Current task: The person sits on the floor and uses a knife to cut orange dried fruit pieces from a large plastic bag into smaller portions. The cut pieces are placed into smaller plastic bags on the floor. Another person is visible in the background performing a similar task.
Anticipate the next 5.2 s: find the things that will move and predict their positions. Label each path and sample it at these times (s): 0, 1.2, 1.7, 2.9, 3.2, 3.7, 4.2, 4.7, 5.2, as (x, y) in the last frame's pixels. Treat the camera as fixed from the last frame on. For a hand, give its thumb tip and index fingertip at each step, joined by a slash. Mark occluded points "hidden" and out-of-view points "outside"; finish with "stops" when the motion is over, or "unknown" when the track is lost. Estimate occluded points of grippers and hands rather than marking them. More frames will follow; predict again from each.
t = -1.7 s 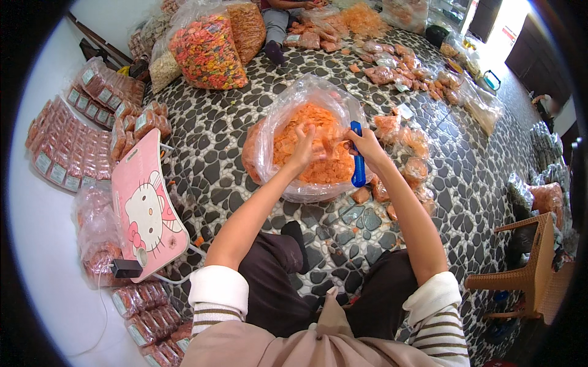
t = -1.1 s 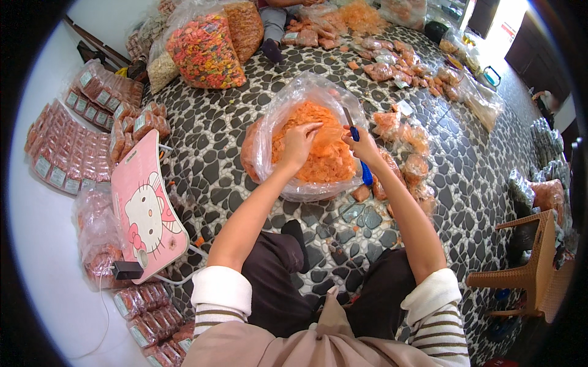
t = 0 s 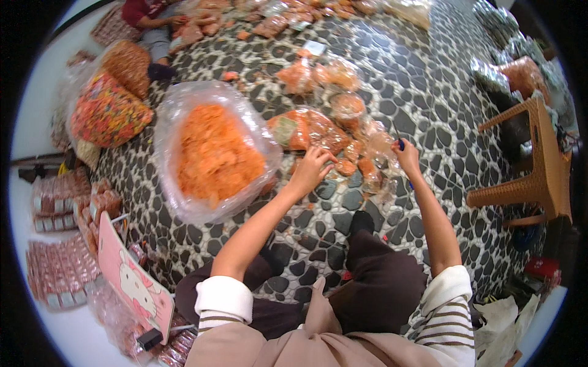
blue-handled knife: (402, 150) (218, 128) (235, 156) (239, 144) (238, 148) (244, 117) (224, 136) (228, 125) (227, 113)
small packet of orange chips: (345, 167) (194, 136) (170, 149) (202, 157) (203, 157) (222, 147) (205, 145) (196, 134) (195, 132)
left hand: (329, 169)/(332, 161) (191, 129)/(193, 124) (164, 144)/(166, 137) (209, 165)/(205, 156) (211, 169)/(209, 161) (214, 166)/(211, 157) (197, 137)/(195, 138) (195, 141)/(189, 133) (185, 139)/(179, 132)
right hand: (390, 146)/(396, 143) (216, 128)/(220, 120) (226, 154)/(230, 149) (218, 145)/(221, 146) (217, 150)/(221, 151) (239, 125)/(249, 119) (210, 147)/(209, 125) (208, 130)/(214, 120) (208, 120)/(215, 115)

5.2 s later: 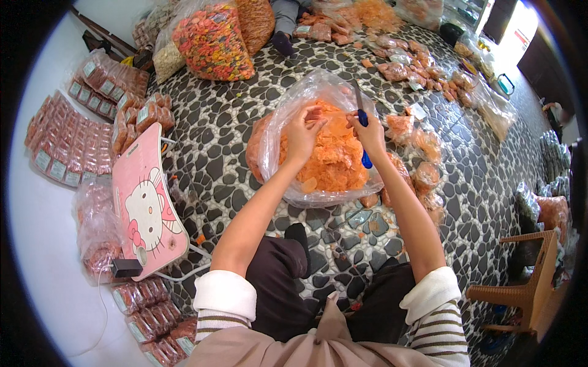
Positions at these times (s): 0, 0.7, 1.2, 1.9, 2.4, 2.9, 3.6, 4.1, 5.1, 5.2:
blue-handled knife: (364, 126) (454, 207) (434, 243) (409, 152) (349, 142) (363, 151) (360, 140) (359, 156) (365, 140) (364, 142)
small packet of orange chips: (334, 121) (436, 210) hidden hidden hidden hidden hidden hidden hidden hidden
small packet of orange chips: hidden (427, 229) (414, 226) (391, 144) (318, 125) (338, 137) (343, 141) (331, 144) (338, 142) (338, 145)
left hand: (326, 121)/(321, 111) (409, 192)/(409, 188) (408, 232)/(409, 218) (384, 133)/(382, 129) (315, 111)/(313, 107) (333, 124)/(331, 118) (346, 136)/(338, 132) (319, 125)/(325, 125) (327, 128)/(324, 129) (326, 128)/(323, 130)
right hand: (347, 119)/(351, 119) (447, 202)/(448, 203) (434, 235)/(436, 232) (409, 155)/(409, 154) (352, 151)/(355, 148) (345, 139)/(353, 142) (352, 140)/(358, 136) (343, 144)/(348, 132) (353, 137)/(357, 136) (354, 137)/(359, 135)

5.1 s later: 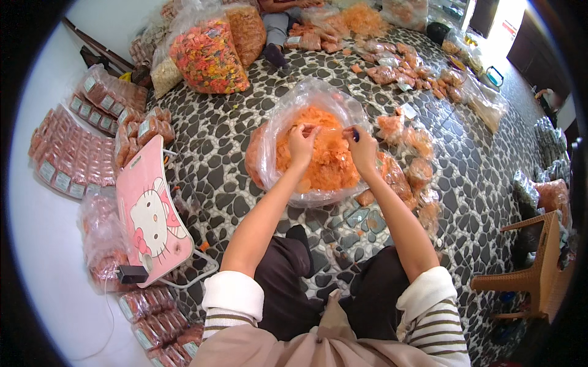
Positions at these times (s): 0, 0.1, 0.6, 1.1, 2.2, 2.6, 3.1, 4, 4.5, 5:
blue-handled knife: (356, 136) (355, 138) (444, 150) (428, 226) (391, 136) (345, 133) (347, 141) (364, 151) (367, 152) (363, 137)
small packet of orange chips: (329, 139) (329, 141) (424, 139) (423, 216) hidden hidden hidden hidden hidden hidden
small packet of orange chips: hidden hidden hidden (409, 200) (366, 127) (314, 121) (305, 122) (335, 134) (344, 142) (348, 149)
left hand: (319, 127)/(316, 129) (318, 128)/(315, 130) (376, 142)/(374, 143) (406, 204)/(404, 202) (381, 139)/(366, 119) (318, 117)/(316, 113) (310, 116)/(307, 114) (338, 133)/(334, 126) (342, 155)/(346, 146) (344, 159)/(344, 152)
right hand: (344, 134)/(347, 133) (345, 134)/(349, 132) (434, 147)/(437, 147) (427, 219)/(429, 215) (375, 132)/(378, 130) (347, 134)/(351, 134) (339, 138)/(344, 139) (346, 142)/(351, 146) (352, 143)/(354, 148) (362, 141)/(366, 140)

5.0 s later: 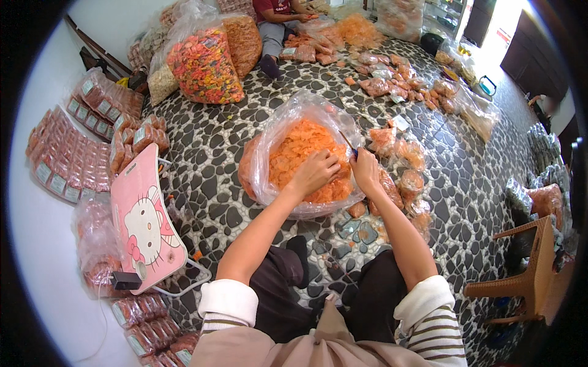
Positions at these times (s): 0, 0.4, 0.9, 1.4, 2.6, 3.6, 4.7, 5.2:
blue-handled knife: (355, 153) (353, 167) (346, 156) (352, 152) (414, 207) (334, 165) (357, 153) (358, 152)
small packet of orange chips: (339, 165) (328, 161) (320, 146) (321, 143) hidden hidden hidden hidden
small packet of orange chips: (356, 210) (356, 210) (356, 210) (356, 210) (374, 217) (297, 135) (330, 152) (332, 163)
left hand: (336, 176)/(336, 169) (325, 153)/(318, 153) (312, 145)/(307, 139) (309, 137)/(308, 133) (382, 216)/(374, 212) (296, 124)/(295, 122) (328, 163)/(334, 156) (321, 163)/(321, 155)
right hand: (353, 157)/(357, 157) (336, 160)/(339, 154) (331, 145)/(332, 149) (338, 140)/(336, 145) (412, 208)/(414, 206) (336, 169)/(338, 163) (343, 155)/(348, 155) (347, 156)/(352, 156)

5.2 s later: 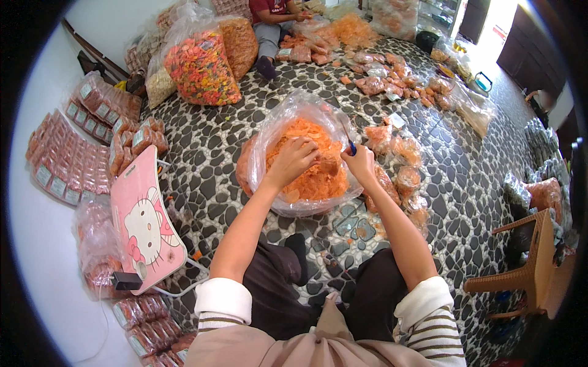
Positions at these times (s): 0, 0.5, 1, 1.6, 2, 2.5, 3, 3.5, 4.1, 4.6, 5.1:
blue-handled knife: (353, 149) (336, 144) (343, 144) (358, 150) (354, 156) (358, 150) (449, 223) (422, 221) (386, 227) stops
large clear bag of orange chips: (303, 154) (303, 154) (303, 154) (303, 154) (303, 154) (303, 154) (303, 154) (303, 154) (303, 154) (301, 149) (280, 155)
small packet of orange chips: (327, 161) (308, 139) (313, 139) (329, 145) (329, 155) (333, 146) (440, 212) hidden hidden hidden hidden
left hand: (317, 161)/(316, 153) (302, 135)/(301, 137) (302, 133)/(301, 136) (317, 130)/(315, 137) (328, 140)/(325, 145) (325, 143)/(321, 143) (392, 198)/(390, 194) (392, 219)/(394, 215) (372, 212)/(372, 206) (268, 174)/(257, 174) (242, 197)/(246, 192)
right hand: (343, 153)/(348, 153) (318, 141)/(323, 135) (327, 132)/(328, 138) (344, 138)/(343, 141) (339, 150)/(342, 152) (341, 136)/(343, 140) (445, 203)/(444, 204) (415, 217)/(420, 214) (379, 193)/(382, 189) (352, 148)/(347, 160) (306, 127)/(318, 139)

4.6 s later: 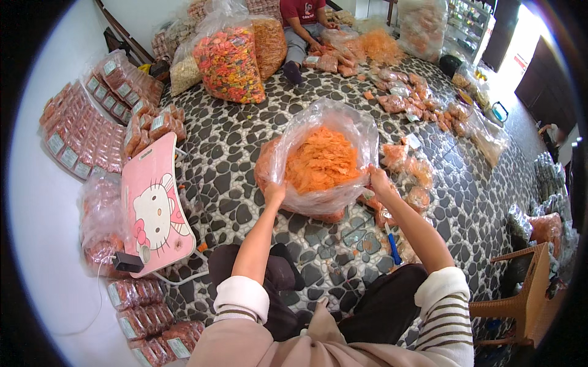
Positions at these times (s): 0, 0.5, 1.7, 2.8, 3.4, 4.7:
blue-handled knife: (391, 243) (391, 243) (391, 243) (432, 239) (416, 228) (453, 195)
large clear bag of orange chips: (322, 158) (302, 161) (317, 173) stops
clear bag of small snack packets: (383, 209) (383, 209) (383, 209) (401, 216) (389, 228) (421, 187)
left hand: (286, 177)/(275, 175) (257, 196)/(262, 192) (376, 208)/(376, 201) (396, 216)/(391, 219) (383, 223)/(382, 219) (402, 179)/(389, 166)
right hand: (370, 163)/(363, 173) (331, 137)/(340, 150) (406, 188)/(409, 177) (425, 238)/(426, 241) (407, 222)/(406, 228) (446, 190)/(444, 192)

